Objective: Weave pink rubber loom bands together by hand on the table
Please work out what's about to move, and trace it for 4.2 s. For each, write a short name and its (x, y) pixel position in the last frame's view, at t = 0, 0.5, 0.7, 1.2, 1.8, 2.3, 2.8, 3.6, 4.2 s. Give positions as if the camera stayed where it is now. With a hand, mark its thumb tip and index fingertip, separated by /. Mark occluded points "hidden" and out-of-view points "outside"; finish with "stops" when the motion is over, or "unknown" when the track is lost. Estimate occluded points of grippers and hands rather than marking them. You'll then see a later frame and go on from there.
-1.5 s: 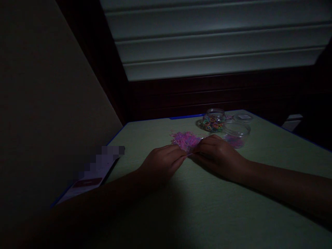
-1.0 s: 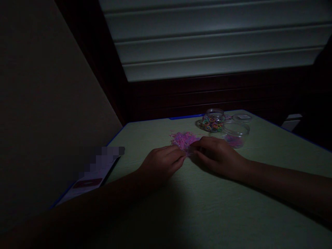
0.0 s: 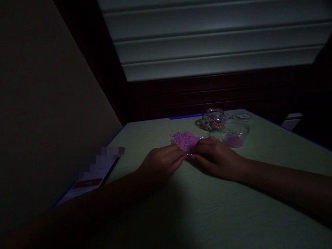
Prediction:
right hand: (193, 159)/(191, 159) (194, 158)/(192, 159) (194, 159)/(192, 159) (194, 157)/(193, 157) (195, 157)/(194, 157) (198, 158)/(195, 155) (209, 145)/(206, 144) (238, 119)/(241, 125) (215, 133)/(213, 132)

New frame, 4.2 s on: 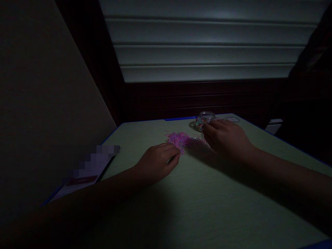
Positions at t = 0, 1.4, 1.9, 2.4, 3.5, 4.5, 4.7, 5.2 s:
right hand: (207, 133)/(205, 133) (191, 149)/(189, 152) (193, 148)/(187, 147) (191, 151)/(186, 151) (189, 153)/(185, 151) (188, 154)/(186, 155) stops

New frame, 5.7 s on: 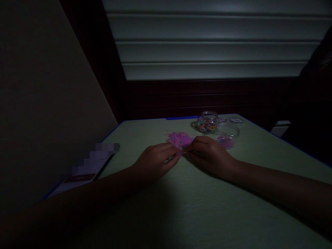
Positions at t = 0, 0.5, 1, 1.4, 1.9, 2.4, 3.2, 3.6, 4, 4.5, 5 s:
right hand: (189, 154)/(187, 155) (188, 157)/(185, 152) (188, 155)/(187, 155) (191, 155)/(189, 154) (207, 137)/(204, 136) (230, 122)/(231, 127) (203, 140)/(202, 140) (191, 153)/(188, 153) stops

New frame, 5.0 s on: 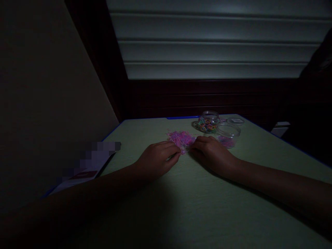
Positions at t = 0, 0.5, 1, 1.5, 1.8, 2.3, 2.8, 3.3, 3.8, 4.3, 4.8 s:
small bunch of pink loom bands: hidden hidden (185, 148) (184, 150) (184, 152) (184, 151) (183, 153) (183, 154) (183, 155) (183, 153) (183, 151)
right hand: (192, 151)/(191, 152) (194, 148)/(191, 148) (193, 151)/(189, 150) (192, 153)/(188, 151) (191, 155)/(187, 152) (190, 152)/(188, 153) (188, 158)/(187, 158) (188, 158)/(187, 158) (188, 159)/(187, 158) (188, 157)/(186, 156) (191, 154)/(189, 154)

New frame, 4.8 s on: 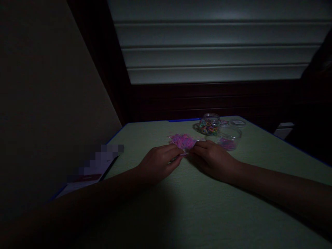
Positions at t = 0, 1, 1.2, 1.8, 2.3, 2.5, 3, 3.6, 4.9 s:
right hand: (193, 157)/(191, 156) (191, 160)/(189, 159) (191, 160)/(189, 159) (191, 160)/(189, 157) (192, 159)/(191, 157) (192, 159)/(190, 157) (191, 160)/(189, 157) (193, 158)/(191, 157) (228, 130)/(225, 133)

